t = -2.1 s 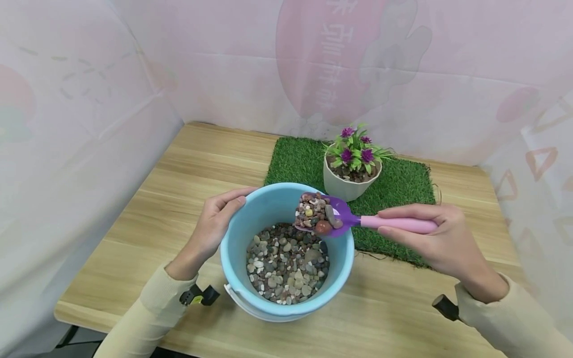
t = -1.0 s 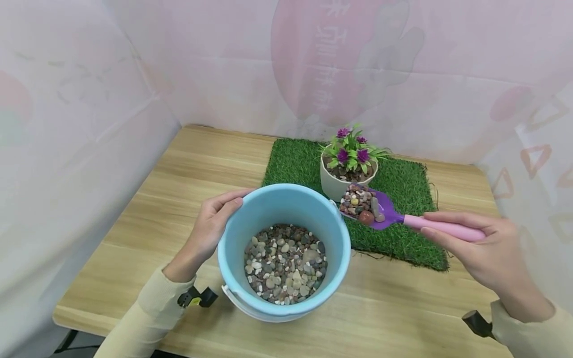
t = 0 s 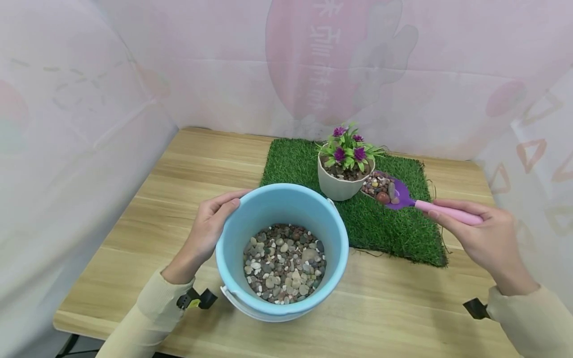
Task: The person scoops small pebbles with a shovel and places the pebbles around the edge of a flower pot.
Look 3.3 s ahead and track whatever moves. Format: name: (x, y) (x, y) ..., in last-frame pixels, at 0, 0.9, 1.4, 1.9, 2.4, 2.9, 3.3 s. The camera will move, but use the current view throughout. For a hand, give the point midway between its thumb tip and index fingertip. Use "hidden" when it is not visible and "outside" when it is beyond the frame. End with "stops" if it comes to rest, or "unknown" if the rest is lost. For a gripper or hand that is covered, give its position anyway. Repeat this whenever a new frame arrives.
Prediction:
purple shovel with pink handle: (412, 203) (403, 185) (394, 174) (393, 163) (391, 157) (393, 152) (394, 149)
scoop of small pebbles: (381, 188) (376, 175) (368, 168) (366, 165) (361, 167) (353, 174) hidden
right hand: (425, 208) (410, 189) (398, 176) (392, 164) (391, 158) (391, 153) (391, 149)

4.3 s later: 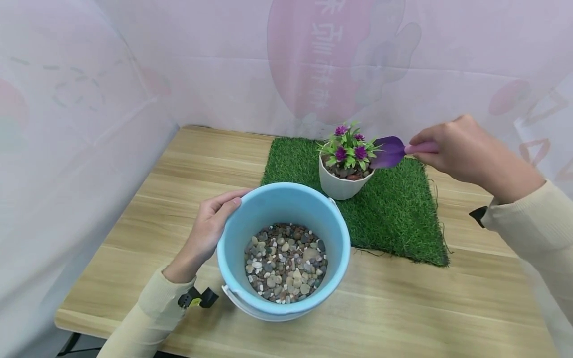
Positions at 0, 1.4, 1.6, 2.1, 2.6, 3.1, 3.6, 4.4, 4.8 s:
purple shovel with pink handle: (405, 150) (415, 176) (411, 177) (380, 191) (348, 208) (330, 220) (314, 232) (297, 245) (282, 252)
right hand: (401, 155) (424, 181) (423, 181) (390, 199) (349, 213) (331, 226) (313, 235) (294, 250) (277, 253)

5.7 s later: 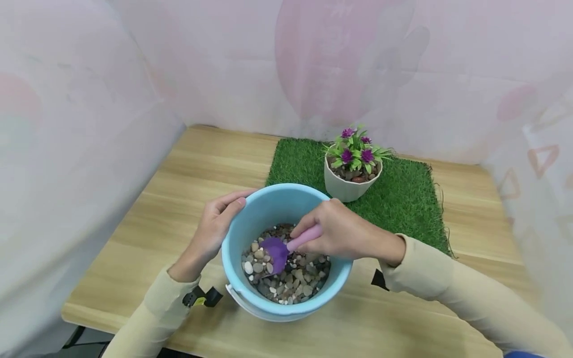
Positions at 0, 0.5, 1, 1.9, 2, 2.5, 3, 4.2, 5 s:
purple shovel with pink handle: (288, 248) (291, 240) (307, 233) (340, 218) (345, 217) (371, 204) (392, 200) (389, 206) (404, 191)
scoop of small pebbles: (256, 259) (250, 249) (265, 237) (301, 214) (305, 213) (330, 195) (350, 186) (358, 190) (375, 175)
right hand: (284, 247) (295, 240) (317, 232) (351, 219) (355, 218) (383, 206) (405, 202) (398, 210) (411, 196)

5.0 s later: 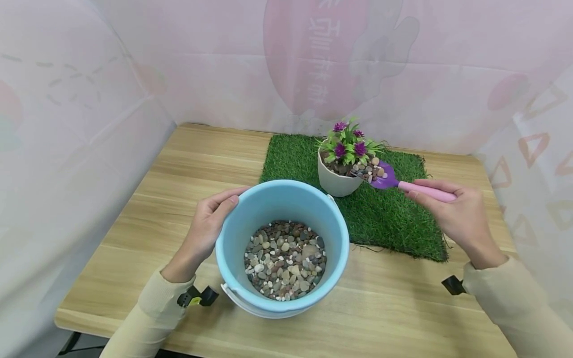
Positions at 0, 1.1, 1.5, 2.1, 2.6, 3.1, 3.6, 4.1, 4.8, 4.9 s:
purple shovel with pink handle: (397, 184) (395, 160) (393, 158) (390, 153) (386, 150) (381, 146) (381, 141) (391, 138) (415, 138) (419, 138)
scoop of small pebbles: (368, 169) (373, 154) (372, 151) (369, 153) (366, 157) hidden hidden hidden hidden hidden
right hand: (404, 189) (393, 165) (391, 164) (386, 158) (382, 156) (378, 153) (378, 150) (390, 147) (416, 145) (420, 147)

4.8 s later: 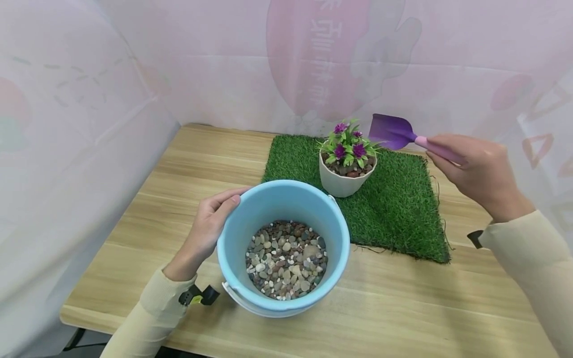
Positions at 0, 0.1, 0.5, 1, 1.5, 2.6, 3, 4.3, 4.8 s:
purple shovel with pink handle: (415, 139) (419, 139) (426, 145) (407, 168) (367, 194) (312, 222) (308, 221) (282, 245) (293, 238)
right hand: (416, 147) (420, 148) (430, 155) (420, 177) (377, 204) (318, 229) (312, 229) (279, 244) (298, 237)

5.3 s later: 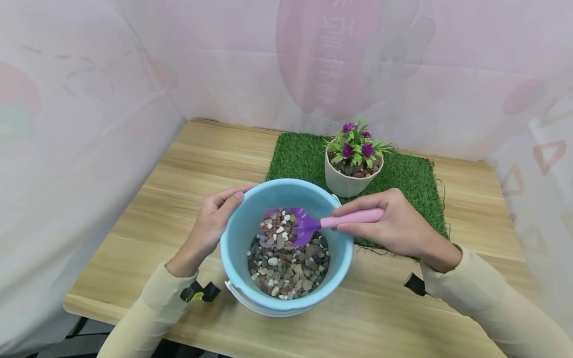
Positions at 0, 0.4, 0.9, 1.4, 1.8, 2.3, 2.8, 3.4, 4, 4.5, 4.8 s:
purple shovel with pink handle: (320, 224) (331, 218) (344, 213) (365, 205) (383, 200) (393, 199) (388, 203) (384, 195) (385, 187) (387, 182) (385, 178)
scoop of small pebbles: (278, 228) (290, 219) (302, 210) (321, 198) (341, 189) (354, 186) (355, 190) (353, 180) (355, 174) (359, 169) (358, 168)
right hand: (328, 223) (338, 219) (354, 213) (376, 206) (397, 201) (404, 201) (399, 206) (391, 199) (391, 189) (391, 183) (388, 176)

